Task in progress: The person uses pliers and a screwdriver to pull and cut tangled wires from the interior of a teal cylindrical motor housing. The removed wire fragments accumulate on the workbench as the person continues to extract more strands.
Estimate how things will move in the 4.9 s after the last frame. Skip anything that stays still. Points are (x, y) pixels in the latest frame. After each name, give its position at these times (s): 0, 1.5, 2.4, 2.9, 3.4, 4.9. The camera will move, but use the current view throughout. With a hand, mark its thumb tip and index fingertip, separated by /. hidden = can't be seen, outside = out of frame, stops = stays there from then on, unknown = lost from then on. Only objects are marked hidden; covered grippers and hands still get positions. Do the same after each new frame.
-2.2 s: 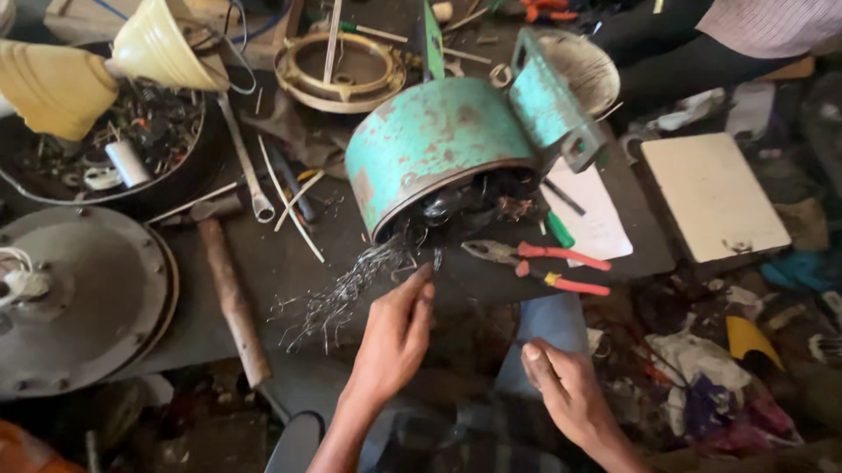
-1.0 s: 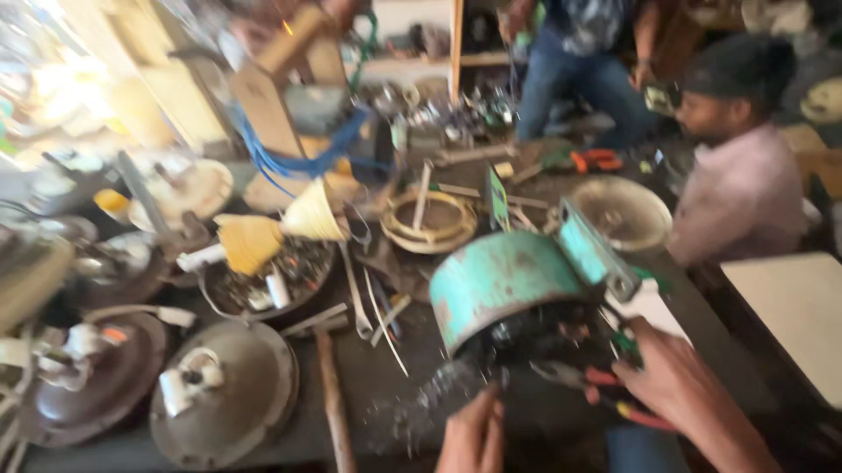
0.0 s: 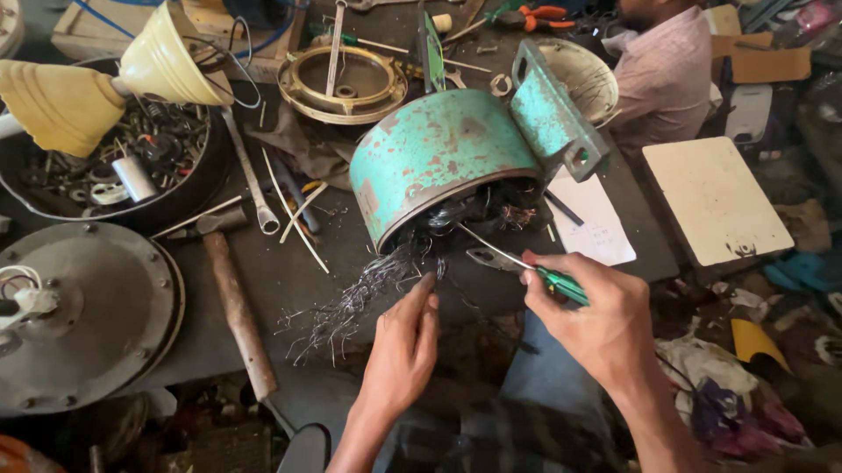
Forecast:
green-handled screwdriver: (534, 269) (506, 267) (523, 258) (610, 300) (634, 328) (523, 256)
left hand: (432, 304)/(428, 275) (428, 296)/(427, 269) (437, 299)/(428, 272) (515, 263)/(493, 230) (475, 228)/(447, 207) (459, 276)/(433, 264)
right hand: (529, 276)/(539, 260) (497, 268)/(498, 258) (515, 270)/(528, 266) (601, 308)/(606, 297) (622, 332)/(629, 322) (522, 265)/(514, 245)

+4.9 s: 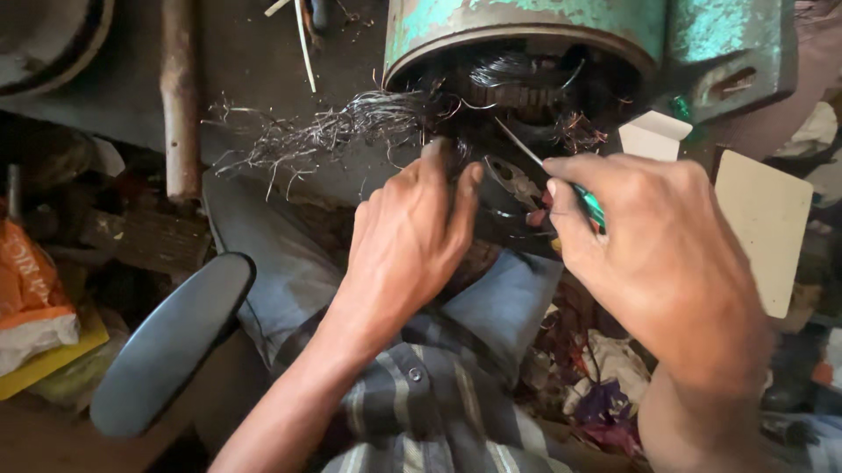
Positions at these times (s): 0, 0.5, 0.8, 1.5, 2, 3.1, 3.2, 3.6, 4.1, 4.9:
green-handled screwdriver: (563, 181) (541, 202) (534, 195) (524, 182) (591, 249) (613, 277) (614, 276) (612, 279) (607, 278) (600, 283)
left hand: (465, 179)/(440, 154) (449, 189)/(428, 193) (450, 184)/(431, 188) (458, 178)/(440, 182) (499, 205)/(494, 152) (485, 95)/(474, 90) (482, 96)/(476, 92) (494, 92)/(489, 84) (497, 121)/(477, 110) (535, 100)/(514, 124)
right hand: (550, 196)/(552, 169) (538, 205)/(535, 183) (534, 202)/(542, 200) (525, 183)/(537, 200) (589, 249)/(594, 249) (610, 278)/(613, 282) (609, 278)/(612, 282) (610, 279)/(613, 280) (606, 279)/(608, 280) (601, 286)/(605, 293)

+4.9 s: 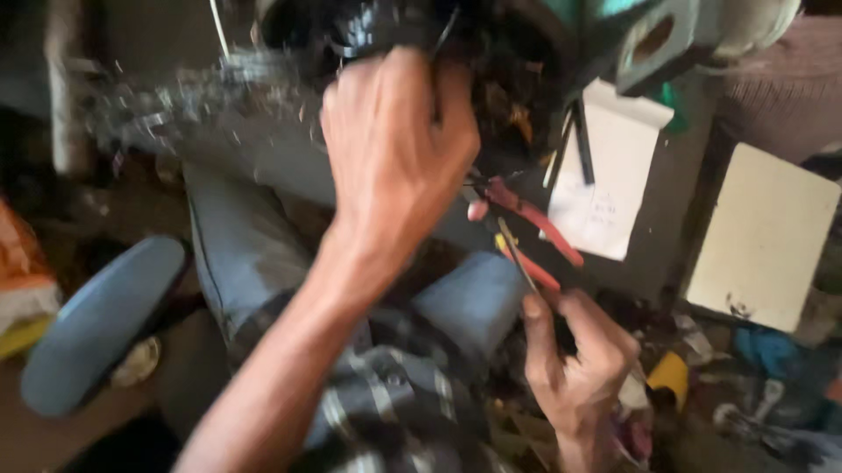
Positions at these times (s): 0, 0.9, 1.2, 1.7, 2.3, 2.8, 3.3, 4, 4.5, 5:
green-handled screwdriver: (539, 294) (406, 222) (406, 231) (483, 229) (405, 238) (434, 231) (440, 259) (431, 274) (508, 240) (503, 259)
small bunch of dark wire strands: hidden (379, 147) (389, 137) (385, 139) (388, 136) (385, 150) (398, 150) (389, 143) (382, 148) (390, 139)
left hand: (447, 74)/(427, 103) (350, 163)/(366, 139) (380, 145)/(387, 154) (388, 149)/(379, 166) (387, 140)/(375, 174) (379, 151)/(382, 169) (383, 153)/(388, 164) (377, 149)/(369, 174) (380, 169)/(360, 181) (404, 192)/(379, 140)
right hand: (538, 298)/(545, 306) (413, 203)/(398, 141) (417, 206)/(411, 173) (482, 228)/(475, 200) (413, 195)/(424, 165) (404, 208)/(392, 218) (394, 249)/(390, 254) (394, 268)/(395, 256) (501, 256)/(510, 198) (502, 265)/(510, 225)

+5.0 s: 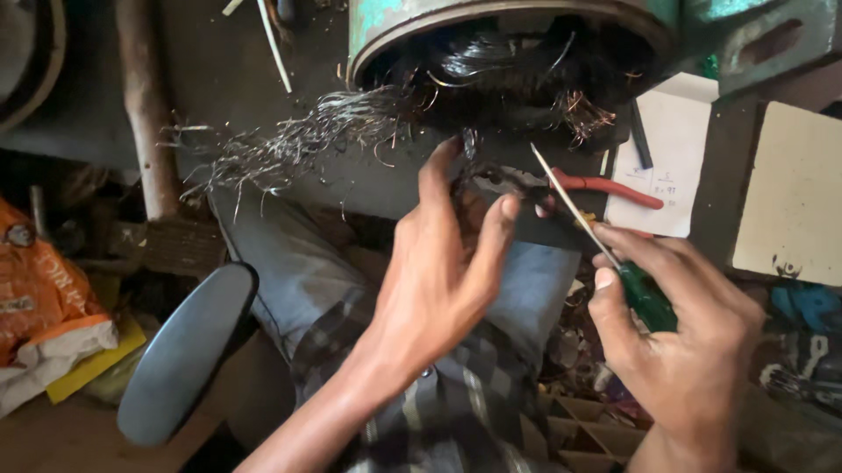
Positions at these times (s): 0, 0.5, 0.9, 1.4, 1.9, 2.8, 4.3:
green-handled screwdriver: (610, 258) (583, 208) (542, 152) (573, 198) (535, 188) (537, 191) (626, 307)
small bunch of dark wire strands: (470, 147) (452, 148) (447, 154) (448, 154) (465, 155) (460, 153) (477, 136)
left hand: (498, 203)/(452, 148) (442, 170)/(415, 147) (438, 177)/(424, 161) (445, 175)/(429, 150) (482, 170)/(449, 112) (489, 129)/(479, 108) (507, 109)/(490, 83)
right hand: (609, 264)/(614, 221) (572, 209)/(570, 169) (557, 186)/(564, 168) (559, 198)/(564, 169) (539, 211)/(536, 196) (542, 191)/(546, 186) (631, 309)/(635, 299)

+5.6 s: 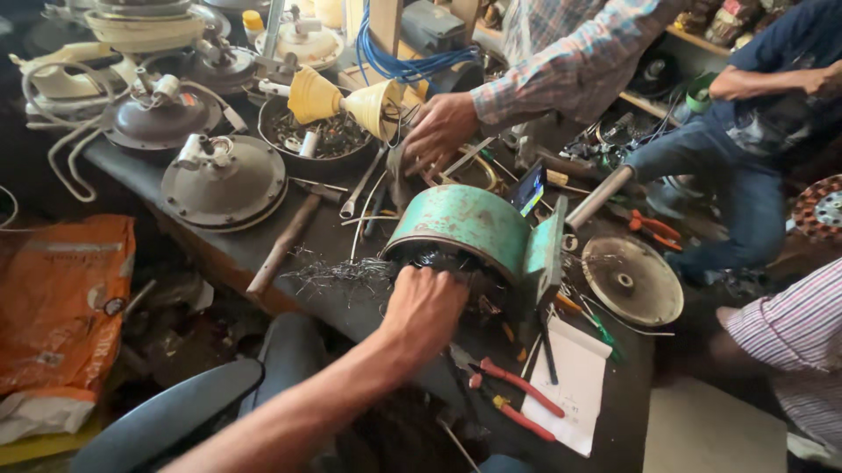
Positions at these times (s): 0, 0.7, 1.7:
green-handled screwdriver: (468, 460) (505, 419) (435, 350)
left hand: (448, 305)/(446, 306) (456, 270)/(450, 266) (418, 300)/(414, 292)
right hand: (504, 466)/(503, 459) (507, 433)/(506, 416) (437, 370)/(436, 352)

